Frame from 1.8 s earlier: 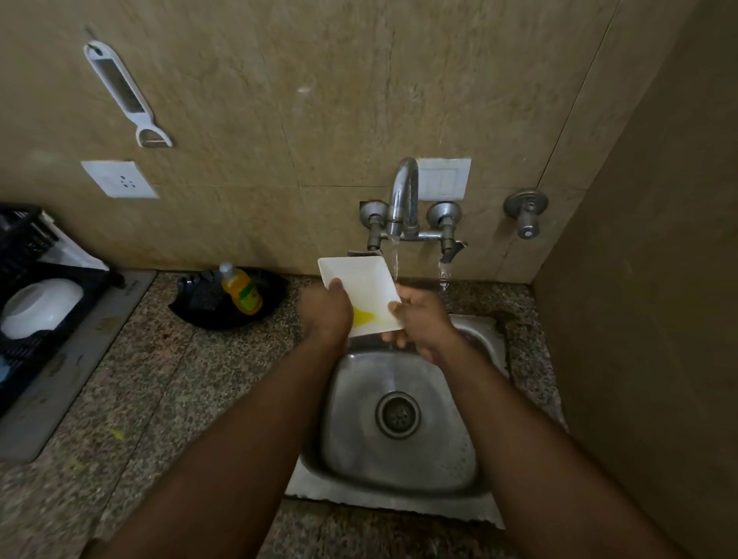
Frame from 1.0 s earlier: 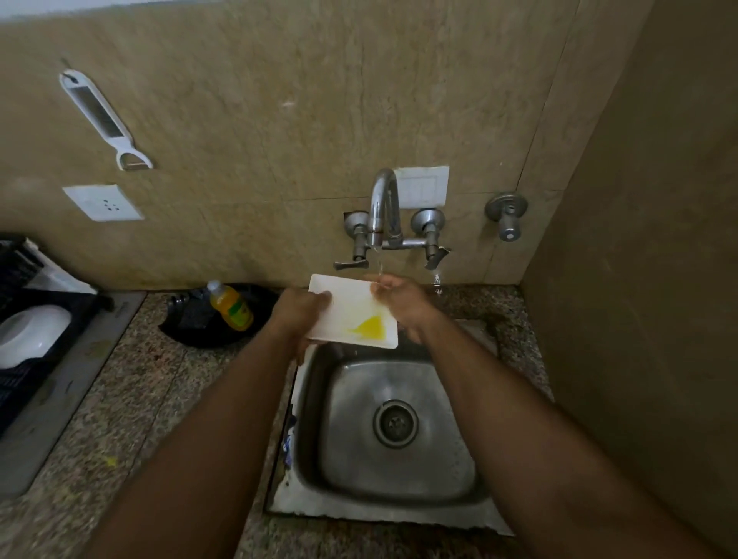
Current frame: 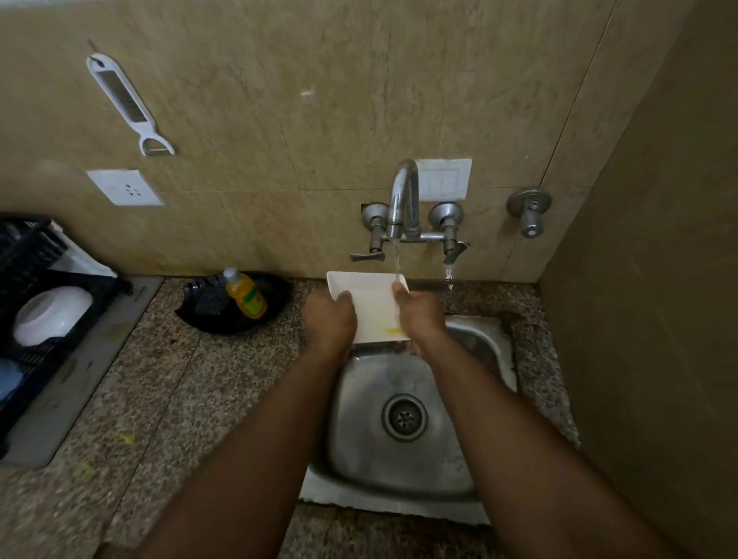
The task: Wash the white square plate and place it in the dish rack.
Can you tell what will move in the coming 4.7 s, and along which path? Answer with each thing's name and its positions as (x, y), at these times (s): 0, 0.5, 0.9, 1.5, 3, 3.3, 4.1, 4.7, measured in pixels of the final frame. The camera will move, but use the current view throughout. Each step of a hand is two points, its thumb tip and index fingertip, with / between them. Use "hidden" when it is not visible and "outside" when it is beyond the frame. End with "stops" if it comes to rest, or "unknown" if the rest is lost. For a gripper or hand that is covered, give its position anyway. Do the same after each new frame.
white square plate: (371, 307) (359, 297) (370, 317) (365, 306) (378, 304) (386, 345) (374, 328) (376, 327)
left hand: (345, 291)/(335, 292) (331, 293)/(327, 296) (350, 285)/(356, 297) (344, 289)/(336, 292) (359, 299)/(369, 308) (384, 294)/(391, 319) (363, 308)/(364, 308) (361, 300)/(363, 296)
right hand: (397, 285)/(394, 304) (397, 293)/(391, 296) (387, 284)/(380, 286) (384, 316)/(377, 301) (373, 334)/(371, 301) (386, 305)/(390, 292) (367, 288)/(393, 291) (382, 288)/(400, 302)

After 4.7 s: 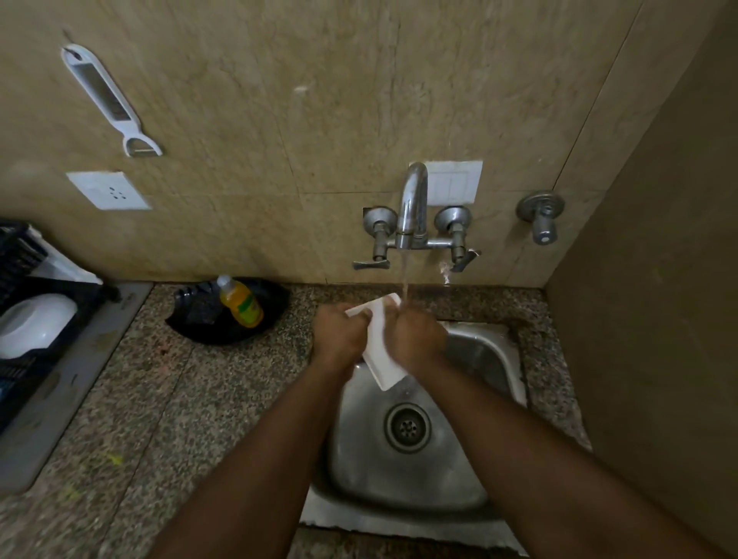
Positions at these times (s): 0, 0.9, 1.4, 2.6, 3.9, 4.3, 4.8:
white square plate: (382, 340) (436, 323) (421, 308) (420, 323) (373, 328) (400, 330) (404, 323)
left hand: (366, 312)/(368, 308) (435, 327)/(409, 299) (430, 317)/(406, 286) (393, 286)/(386, 297) (360, 326)/(357, 308) (362, 300)/(374, 328) (388, 294)/(401, 303)
right hand: (387, 298)/(405, 312) (441, 327)/(444, 319) (431, 303)/(433, 308) (429, 310)/(426, 311) (397, 301)/(404, 311) (415, 306)/(408, 301) (413, 369)/(401, 325)

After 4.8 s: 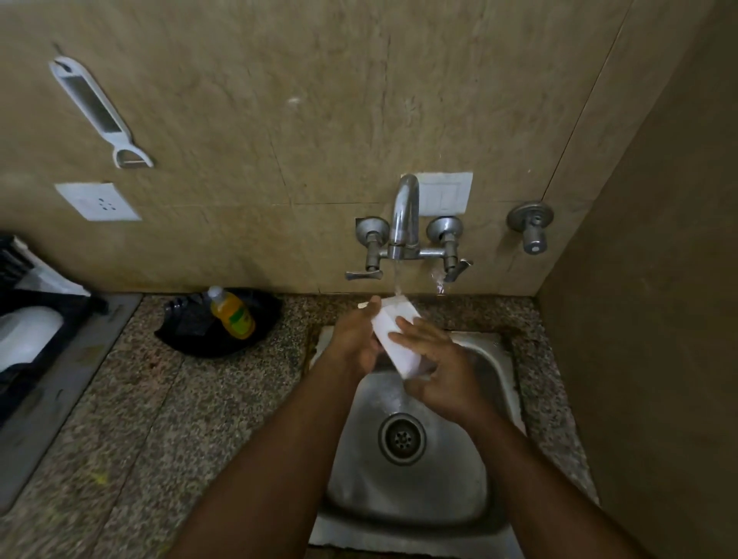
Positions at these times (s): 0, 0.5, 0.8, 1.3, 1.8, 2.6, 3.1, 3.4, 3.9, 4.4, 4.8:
white square plate: (397, 333) (403, 342) (408, 336) (411, 338) (382, 315) (408, 333) (407, 328) (412, 319) (401, 332) (414, 299) (413, 290)
left hand: (381, 304)/(394, 312) (379, 312)/(387, 317) (406, 310)/(398, 311) (395, 315)/(400, 308) (357, 311)/(359, 294) (364, 311)/(382, 322) (365, 337)/(377, 321) (373, 335)/(378, 321) (360, 332)/(371, 319) (361, 306)/(375, 291) (354, 302)/(366, 282)
right hand: (407, 380)/(394, 335) (414, 309)/(420, 286) (417, 301)/(424, 280) (427, 303)/(436, 288) (414, 303)/(409, 298) (434, 341)/(432, 335) (452, 331)/(446, 304) (464, 288)/(468, 259) (436, 327)/(430, 326) (461, 292)/(453, 293) (461, 283)/(456, 274)

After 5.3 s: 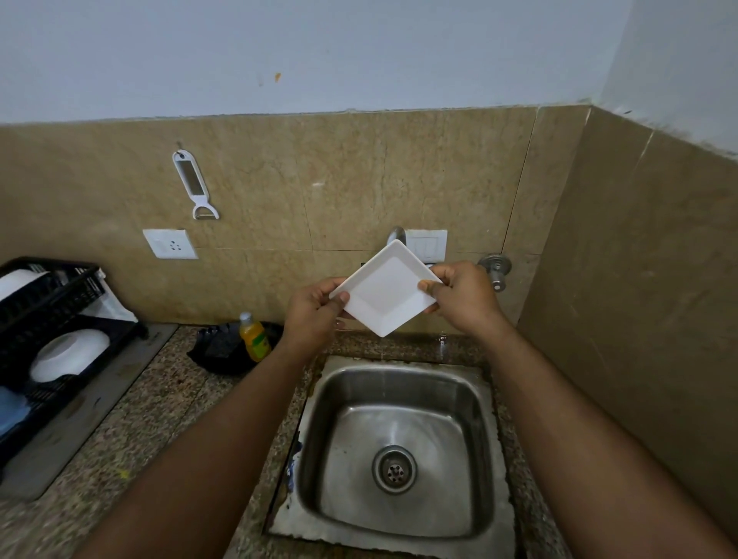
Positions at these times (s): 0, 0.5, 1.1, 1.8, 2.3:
white square plate: (387, 288) (379, 315) (282, 349) (15, 318) outside
left hand: (344, 295)/(352, 280) (338, 321)/(346, 310) (240, 352)/(254, 340) outside outside
right hand: (423, 282)/(420, 275) (414, 311)/(410, 309) (321, 341)/(310, 344) (38, 313)/(58, 304) outside

